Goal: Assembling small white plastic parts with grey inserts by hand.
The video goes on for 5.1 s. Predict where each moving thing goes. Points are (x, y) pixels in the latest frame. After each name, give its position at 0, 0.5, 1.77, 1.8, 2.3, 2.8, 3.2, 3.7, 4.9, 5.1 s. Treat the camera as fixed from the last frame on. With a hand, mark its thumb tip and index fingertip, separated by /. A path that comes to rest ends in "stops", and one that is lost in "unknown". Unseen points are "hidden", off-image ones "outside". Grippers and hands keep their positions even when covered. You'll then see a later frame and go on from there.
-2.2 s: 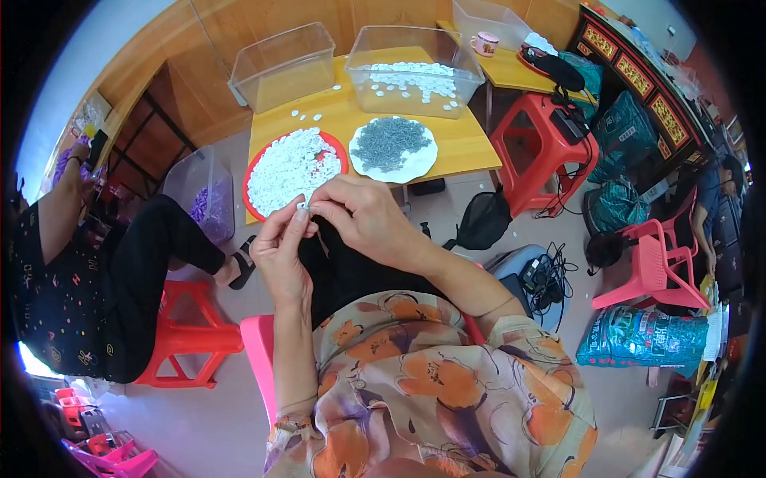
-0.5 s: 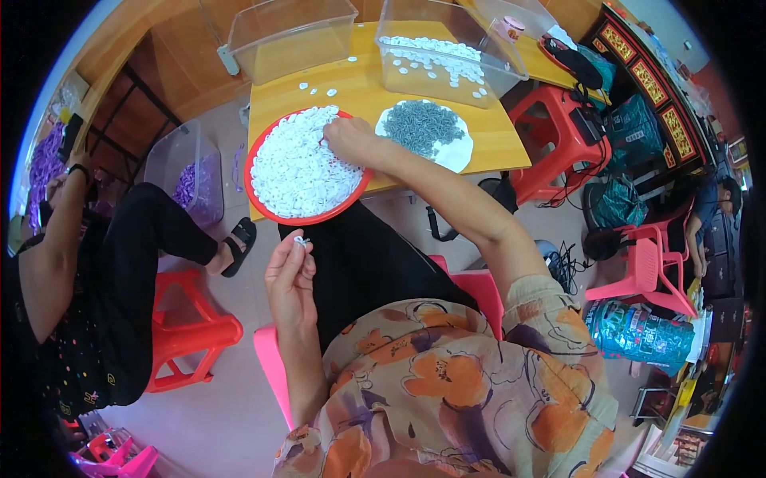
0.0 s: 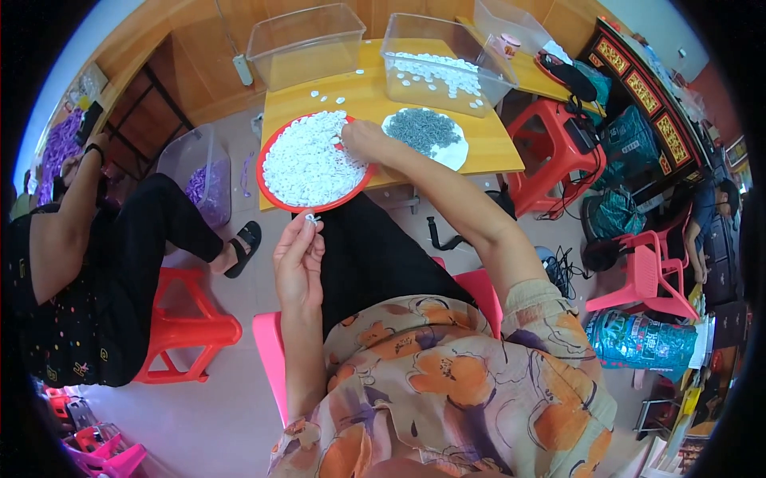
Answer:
small white plastic part: (311, 219) (301, 217) (307, 216) (306, 216) (316, 212) (303, 214) (309, 214) (332, 224) stops
small white plastic part: hidden hidden hidden hidden (323, 214) (317, 213) (310, 211) (338, 228) (335, 215) (333, 218)
left hand: (309, 224)/(311, 210) (301, 223)/(303, 208) (306, 219)/(308, 206) (306, 218)/(308, 206) (316, 217)/(318, 212) (298, 215)/(301, 211) (304, 217)/(307, 212) (326, 227)/(326, 216) (329, 231)/(322, 220) (326, 231)/(319, 220)
right hand: (348, 144)/(353, 142) (337, 141)/(343, 137) (333, 158)/(326, 155) (332, 164)/(325, 160) (327, 206)/(319, 203) (331, 164)/(327, 155) (319, 204)/(314, 200) (351, 222)/(343, 214) (349, 217)/(340, 202) (349, 221)/(340, 205)

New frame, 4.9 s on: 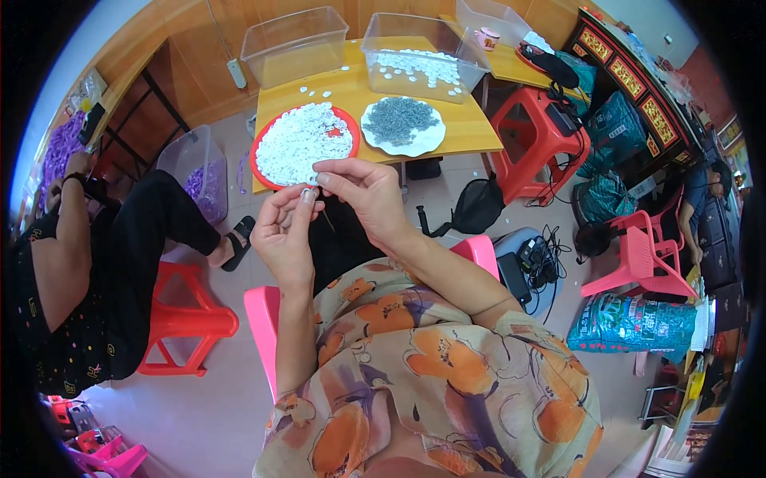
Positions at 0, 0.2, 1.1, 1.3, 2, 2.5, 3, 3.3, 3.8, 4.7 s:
small white plastic part: (309, 190) (308, 188) (304, 202) (299, 206) (296, 207) (303, 206) (313, 210) (303, 198) (308, 196) hidden
small white plastic part: (315, 179) (313, 182) (306, 199) (301, 203) (297, 204) (303, 203) (313, 207) (304, 197) (309, 195) hidden
left hand: (310, 195)/(304, 186) (308, 195)/(301, 186) (313, 207)/(316, 182) (308, 211)/(313, 184) (302, 213)/(308, 180) (290, 212)/(303, 183) (303, 213)/(317, 186) (290, 201)/(309, 179) (301, 199)/(315, 178) (281, 199)/(293, 189)
right hand: (327, 181)/(319, 169) (327, 184)/(319, 171) (325, 196)/(337, 173) (321, 200)/(339, 182) (311, 207)/(313, 220) (317, 223)/(327, 213) (324, 221)/(332, 207) (318, 212)/(325, 200) (325, 202)/(330, 203) (406, 108)/(412, 113)

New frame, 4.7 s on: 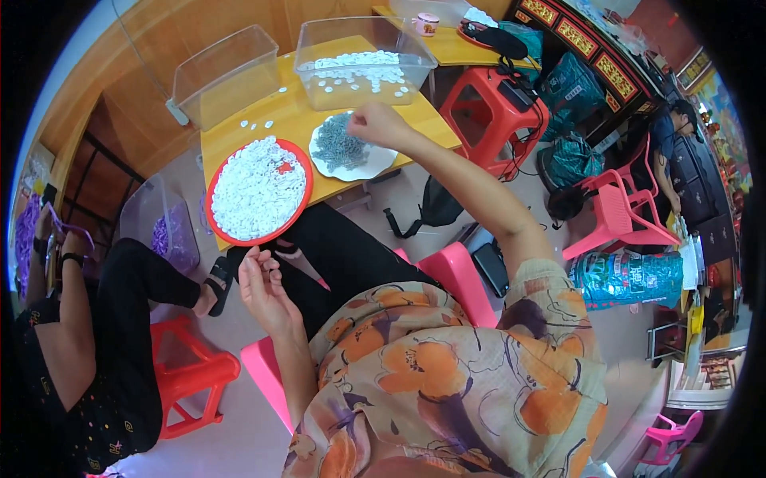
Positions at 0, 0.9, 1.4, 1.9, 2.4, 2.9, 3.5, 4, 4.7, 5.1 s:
small white plastic part: hidden hidden hidden hidden (309, 198) (306, 198) (298, 206) (308, 195) (323, 180) (326, 181)
left hand: (249, 262)/(257, 248) (255, 233)/(261, 229) (283, 168)/(280, 167) (280, 165)/(276, 164) (310, 194)/(309, 182) (307, 198)/(310, 190) (296, 206)/(300, 201) unknown
right hand: (354, 126)/(361, 129) (374, 152)/(376, 148) (390, 143)/(390, 140) (390, 149)/(391, 146) (324, 197)/(318, 194) (318, 199)/(315, 196) (391, 140)/(392, 138) (378, 153)/(378, 152) (353, 165)/(356, 163) (346, 180)/(346, 171)

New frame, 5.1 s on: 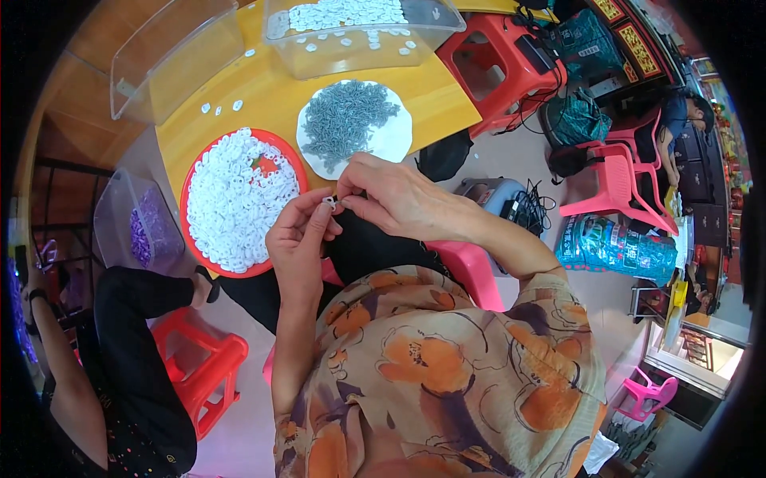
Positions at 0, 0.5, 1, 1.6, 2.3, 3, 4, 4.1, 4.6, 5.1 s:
small white plastic part: (329, 202) (334, 202) (329, 207) (344, 204) (346, 218) (357, 208) (337, 206) stops
tiny grey insert: (335, 198) (338, 202) (334, 206) hidden hidden (361, 208) (343, 206) stops
left hand: (328, 205)/(331, 191) (334, 207)/(337, 192) (326, 211)/(328, 196) (342, 209)/(344, 198) (337, 212)/(338, 202) (356, 211)/(351, 195) (342, 210)/(325, 175) stops
right hand: (357, 206)/(357, 193) (360, 207)/(361, 196) (348, 209)/(350, 200) (362, 202)/(353, 197) (365, 207)/(360, 197) (378, 208)/(375, 202) (363, 203)/(357, 197) (362, 203)/(357, 197) (359, 207)/(355, 200) (359, 210)/(357, 206)

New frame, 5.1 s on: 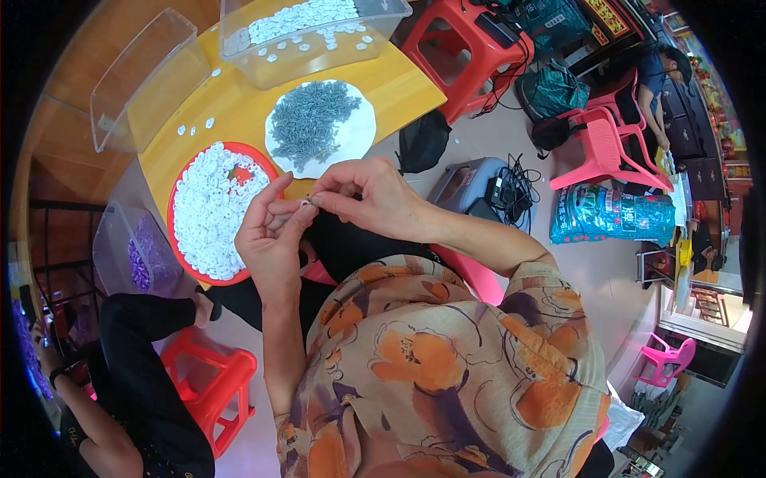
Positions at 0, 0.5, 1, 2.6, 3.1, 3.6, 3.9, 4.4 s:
small white plastic part: (305, 203) (307, 207) (307, 206) (271, 266) (264, 253) (256, 256) (260, 266) (259, 265)
left hand: (311, 206)/(289, 178) (311, 209)/(306, 201) (307, 209)/(304, 197) (271, 272)/(269, 261) (265, 260)/(263, 247) (257, 261)/(256, 249) (260, 271)/(259, 261) (260, 269)/(258, 259)
right hand: (325, 200)/(324, 198) (326, 203)/(324, 203) (328, 195)/(322, 197) (255, 150)/(261, 146) (250, 146)/(256, 143) (235, 191)/(233, 186) (254, 248)/(244, 242) (273, 244)/(267, 237)

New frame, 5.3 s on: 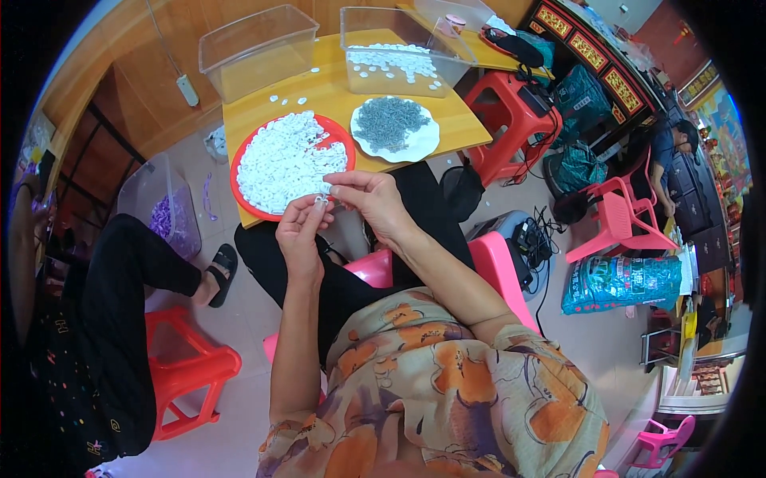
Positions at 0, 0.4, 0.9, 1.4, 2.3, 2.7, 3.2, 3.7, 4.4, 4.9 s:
small white plastic part: (326, 185) (320, 192) (322, 199) (318, 202) (308, 205) (313, 205) (313, 209) (323, 206) (319, 202) (314, 197)
left hand: (322, 204)/(322, 197) (322, 203)/(319, 198) (328, 205)/(329, 185) (325, 209)/(328, 190) (301, 209)/(314, 192) (304, 206)/(321, 190) (304, 210)/(313, 197) (312, 209)/(326, 194) (308, 206)/(319, 190) (315, 202)/(324, 187)
right hand: (337, 192)/(331, 181) (333, 198)/(327, 187) (335, 200)/(340, 181) (334, 200)/(337, 183) (321, 215)/(322, 203) (327, 211)/(330, 222) (320, 223)/(328, 210) (324, 219)/(336, 206) (329, 211)/(334, 203) (330, 196)/(332, 222)

